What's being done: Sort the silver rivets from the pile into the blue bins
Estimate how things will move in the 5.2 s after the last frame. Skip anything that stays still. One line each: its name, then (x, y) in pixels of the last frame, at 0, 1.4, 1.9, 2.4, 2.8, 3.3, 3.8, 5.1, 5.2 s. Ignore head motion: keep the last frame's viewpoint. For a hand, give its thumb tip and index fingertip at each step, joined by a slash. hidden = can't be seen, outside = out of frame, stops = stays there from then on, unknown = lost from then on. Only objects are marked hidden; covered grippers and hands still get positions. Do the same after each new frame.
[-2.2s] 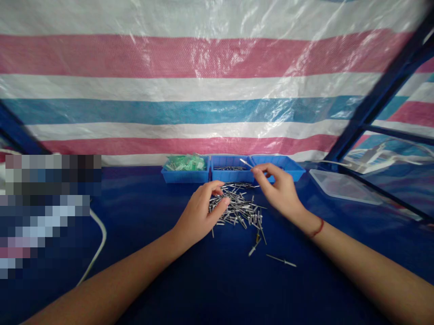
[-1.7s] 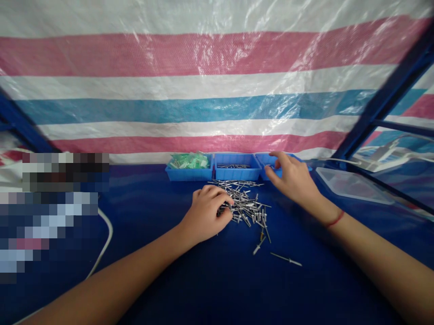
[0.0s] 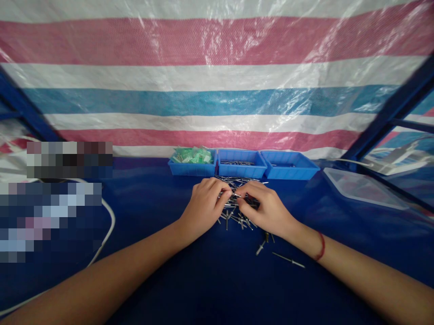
silver rivet: (235, 193) (236, 192) (283, 158) hidden hidden hidden hidden hidden hidden
long silver rivet: (290, 260) (290, 260) (290, 260) (278, 243) (268, 230) (249, 227) stops
left hand: (229, 192)/(230, 194) (229, 191)/(230, 192) (231, 200)/(235, 202) outside/(314, 310) (260, 246)/(257, 231) (237, 213)/(233, 215) (237, 212)/(232, 214) (231, 194)/(233, 199) (232, 196)/(234, 200)
right hand: (240, 197)/(237, 201) (241, 196)/(238, 196) (286, 159)/(286, 158) (269, 168)/(268, 163) (267, 171)/(266, 166) (262, 173)/(260, 170) (260, 175)/(257, 173) (237, 199)/(234, 196) (237, 197)/(235, 195)

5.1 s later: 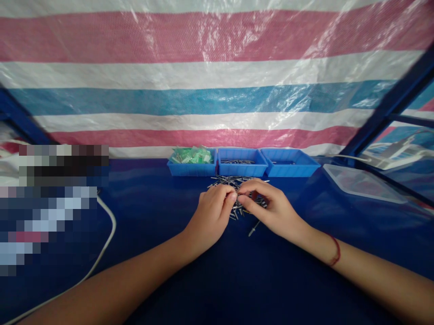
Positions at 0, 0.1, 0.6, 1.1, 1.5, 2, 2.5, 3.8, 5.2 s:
silver rivet: (237, 192) (237, 193) (238, 195) (239, 192) (240, 193) (286, 154) hidden hidden hidden
left hand: (233, 194)/(236, 199) (234, 196)/(237, 200) (238, 199)/(240, 200) (233, 197)/(236, 195) (237, 197)/(237, 196) (253, 220)/(252, 217) (252, 223)/(247, 226) (236, 197)/(237, 197) (238, 209)/(240, 206)
right hand: (240, 199)/(236, 196) (240, 197)/(238, 195) (244, 196)/(241, 197) (245, 195)/(241, 195) (242, 200)/(238, 203) (279, 161)/(276, 162) (276, 162)/(269, 170) (243, 195)/(241, 193) (263, 169)/(265, 183)

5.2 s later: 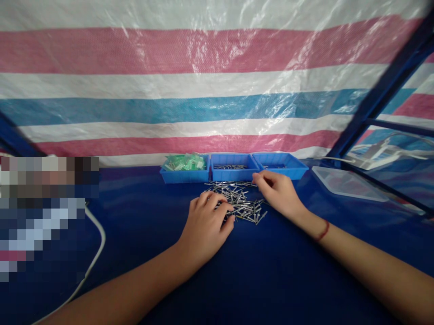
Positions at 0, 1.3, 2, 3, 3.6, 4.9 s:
left hand: (231, 216)/(233, 212) (229, 204)/(230, 205) (226, 201)/(228, 201) (228, 210)/(235, 202) (218, 209)/(218, 206) (222, 197)/(225, 199)
right hand: (254, 174)/(256, 188) (235, 210)/(231, 207) (242, 200)/(237, 196) (275, 162)/(271, 164) (240, 202)/(235, 204) (238, 197)/(234, 198)

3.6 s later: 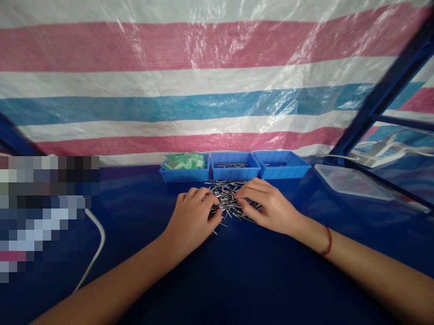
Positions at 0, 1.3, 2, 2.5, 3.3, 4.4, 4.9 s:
silver rivet: hidden (229, 194) (231, 199) (231, 203) hidden hidden hidden
left hand: (218, 208)/(218, 205) (222, 197)/(226, 198) (227, 202)/(230, 202) (226, 203)/(227, 200) (222, 211)/(225, 200) (229, 204)/(228, 205) (229, 204)/(227, 206)
right hand: (240, 201)/(235, 203) (238, 196)/(234, 197) (237, 200)/(234, 200) (234, 208)/(231, 211) (266, 163)/(264, 173) (232, 210)/(231, 216) (233, 211)/(232, 217)

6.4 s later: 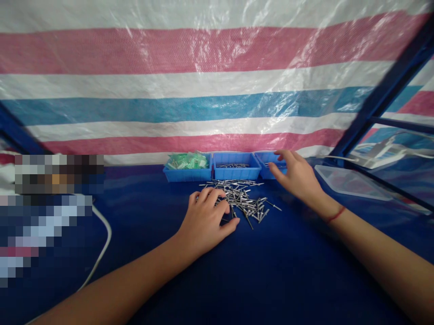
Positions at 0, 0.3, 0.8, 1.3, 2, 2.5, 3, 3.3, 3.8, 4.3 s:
silver rivet: hidden hidden hidden (234, 200) (233, 198) (249, 171) hidden hidden hidden hidden
left hand: (236, 219)/(226, 215) (234, 213)/(227, 211) (227, 204)/(230, 205) (233, 205)/(235, 203) (229, 199)/(230, 197) (227, 197)/(227, 191) (223, 205)/(226, 200) (225, 209)/(226, 208) (226, 205)/(227, 206) (230, 198)/(228, 193)
right hand: (270, 164)/(273, 154) (251, 183)/(248, 176) (241, 197)/(236, 197) (237, 200)/(236, 202) (237, 199)/(235, 203) (252, 177)/(250, 182) (267, 164)/(269, 177) (243, 190)/(252, 204) (238, 199)/(245, 209) (235, 205)/(233, 208)

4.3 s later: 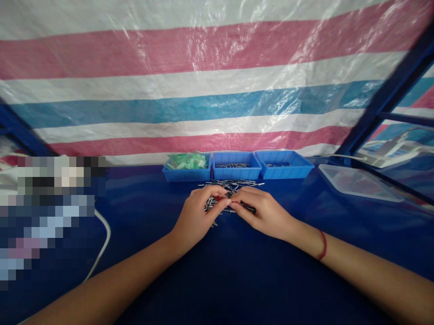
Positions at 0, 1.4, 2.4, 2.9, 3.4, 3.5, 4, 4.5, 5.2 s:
silver rivet: (229, 201) (282, 149) hidden hidden hidden hidden hidden hidden hidden
silver rivet: hidden hidden (231, 202) (230, 201) (231, 195) (233, 195) (278, 150) hidden hidden
left hand: (227, 199)/(226, 194) (230, 214)/(233, 207) (228, 203)/(227, 198) (226, 200)/(229, 199) (225, 197)/(227, 196) (225, 198)/(228, 197) (223, 202)/(229, 197) (204, 227)/(199, 224) (217, 216)/(224, 218)
right hand: (233, 206)/(230, 209) (291, 150)/(289, 151) (231, 209)/(229, 212) (232, 206)/(229, 209) (238, 198)/(234, 198) (240, 198)/(235, 198) (284, 155)/(282, 157) (266, 168)/(265, 160) (242, 195)/(237, 189)

